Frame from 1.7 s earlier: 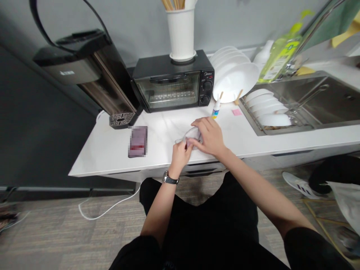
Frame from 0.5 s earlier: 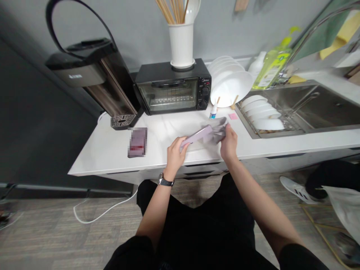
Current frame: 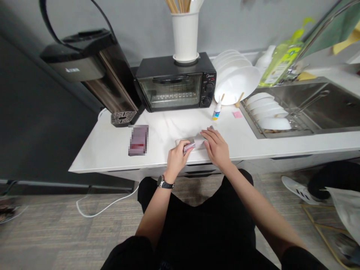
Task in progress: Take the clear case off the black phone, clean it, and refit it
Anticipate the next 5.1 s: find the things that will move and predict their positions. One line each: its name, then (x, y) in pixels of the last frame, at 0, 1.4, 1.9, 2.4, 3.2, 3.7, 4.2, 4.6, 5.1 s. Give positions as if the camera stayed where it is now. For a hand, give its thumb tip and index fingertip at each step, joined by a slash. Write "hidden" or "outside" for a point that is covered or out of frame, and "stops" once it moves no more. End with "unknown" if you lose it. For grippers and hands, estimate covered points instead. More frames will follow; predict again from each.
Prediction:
gray cleaning cloth: (205, 139) (212, 137) (196, 145) (195, 147) (211, 138) (193, 145) (197, 146) stops
left hand: (191, 149)/(191, 143) (191, 150)/(193, 151) (189, 150)/(192, 151) (188, 150)/(189, 154) (189, 149)/(191, 151) (187, 151)/(188, 156) (183, 155)/(187, 158) (188, 151)/(192, 153) (190, 150)/(189, 155)
right hand: (204, 142)/(199, 138) (190, 150)/(197, 136) (185, 155)/(190, 139) (185, 156)/(187, 141) (190, 150)/(196, 132) (187, 166)/(188, 144) (188, 161)/(189, 138) (192, 159)/(187, 141) (193, 148)/(188, 144)

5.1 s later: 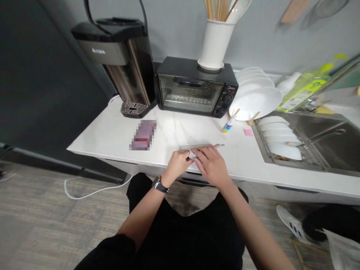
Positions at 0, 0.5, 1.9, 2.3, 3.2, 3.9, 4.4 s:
gray cleaning cloth: (204, 154) (202, 153) (213, 149) (212, 148) (209, 147) (204, 151) (204, 151)
right hand: (198, 157)/(194, 151) (192, 150)/(193, 150) (199, 145)/(199, 152) (201, 145)/(199, 152) (197, 143)/(197, 150) (192, 146)/(191, 153) (189, 149)/(188, 154)

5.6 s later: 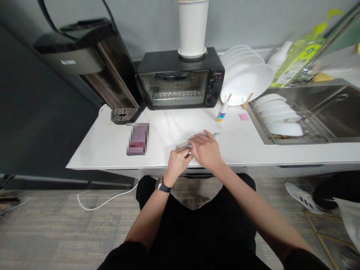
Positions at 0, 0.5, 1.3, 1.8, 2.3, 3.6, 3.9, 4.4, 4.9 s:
phone with black screen and lilac back: (194, 151) (191, 150) (192, 152) (192, 152) (195, 150) (193, 150) (196, 149) (201, 142) (196, 139)
gray cleaning cloth: (204, 143) (198, 144) (201, 142) (202, 144) (207, 141) (199, 142) (207, 138) (211, 137) (222, 136)
left hand: (192, 151)/(192, 158) (191, 151)/(192, 160) (192, 150)/(190, 160) (191, 151)/(191, 159) (193, 151)/(191, 158) (191, 151)/(190, 160) (194, 151)/(190, 158) (197, 147)/(196, 146) (198, 139)/(195, 131)
right hand: (193, 141)/(190, 142) (186, 146)/(185, 148) (188, 143)/(187, 147) (186, 144)/(188, 151) (194, 137)/(195, 146) (190, 138)/(191, 145) (199, 134)/(197, 141) (220, 124)/(214, 139) (240, 117)/(221, 129)

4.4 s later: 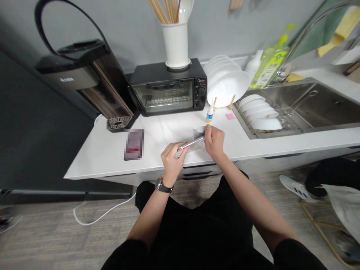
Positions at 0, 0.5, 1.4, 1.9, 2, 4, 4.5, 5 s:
phone with black screen and lilac back: (191, 143) (185, 140) (184, 145) (183, 147) (186, 145) (187, 145) (188, 147) (187, 149)
gray cleaning cloth: (200, 137) (210, 136) (195, 131) (191, 134) (192, 134) (188, 137) (189, 139) (182, 149)
left hand: (188, 147)/(187, 147) (187, 139)/(185, 133) unknown
right hand: (206, 125)/(203, 139) (223, 118)/(208, 130) (169, 137)/(176, 143) (168, 141)/(176, 144) (173, 133)/(179, 139) (170, 141)/(179, 141) (174, 137)/(182, 139) (174, 143)/(180, 141)

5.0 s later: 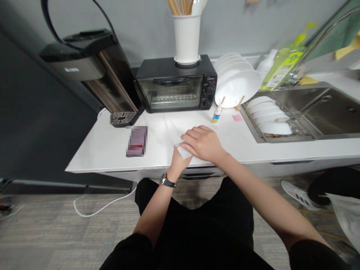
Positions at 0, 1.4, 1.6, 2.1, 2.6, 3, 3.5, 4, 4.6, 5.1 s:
phone with black screen and lilac back: (191, 148) (195, 147) (192, 150) (193, 150) (196, 147) (197, 147) (199, 149) (196, 150) (200, 150) (202, 147)
gray cleaning cloth: (187, 149) (213, 136) (200, 144) (193, 144) (190, 150) (190, 152) (191, 156) (205, 146) (193, 154) (193, 154)
left hand: (192, 147)/(191, 154) (190, 158)/(193, 149) (188, 158)/(178, 135) (188, 158)/(172, 133) (188, 158)/(173, 134) (187, 158)/(175, 133) (189, 161)/(180, 134) (192, 161)/(184, 134) (192, 161)/(186, 134) (189, 160)/(188, 135)
right hand: (180, 142)/(185, 140) (217, 136)/(208, 131) (189, 153)/(189, 141) (182, 161)/(181, 144) (180, 165)/(176, 148) (178, 167)/(174, 149) (181, 171)/(177, 156) (193, 157)/(192, 142) (181, 173)/(180, 152) (187, 169)/(187, 152)

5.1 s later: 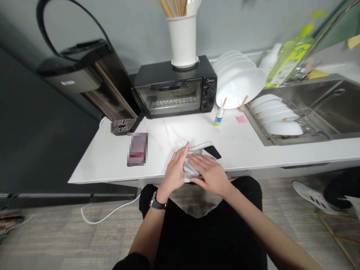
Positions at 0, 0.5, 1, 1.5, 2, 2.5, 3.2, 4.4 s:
phone with black screen and lilac back: (204, 155) (198, 160) (201, 160) (204, 159) (203, 160) (199, 161) (202, 159) (202, 159)
gray cleaning cloth: (195, 163) (201, 158) (200, 156) (194, 163) (199, 160) (207, 156) (201, 159) (201, 159)
left hand: (190, 169)/(188, 143) (194, 170)/(187, 142) (196, 169)/(187, 142) (191, 168)/(188, 143) (189, 169)/(186, 142) (197, 171)/(187, 142) (192, 168)/(188, 142) (191, 169)/(190, 144)
right hand: (189, 179)/(188, 160) (195, 168)/(196, 153) (191, 171)/(190, 154) (177, 182)/(177, 164) (194, 176)/(180, 162) (211, 167)/(198, 154) (200, 176)/(188, 159) (195, 176)/(185, 156)

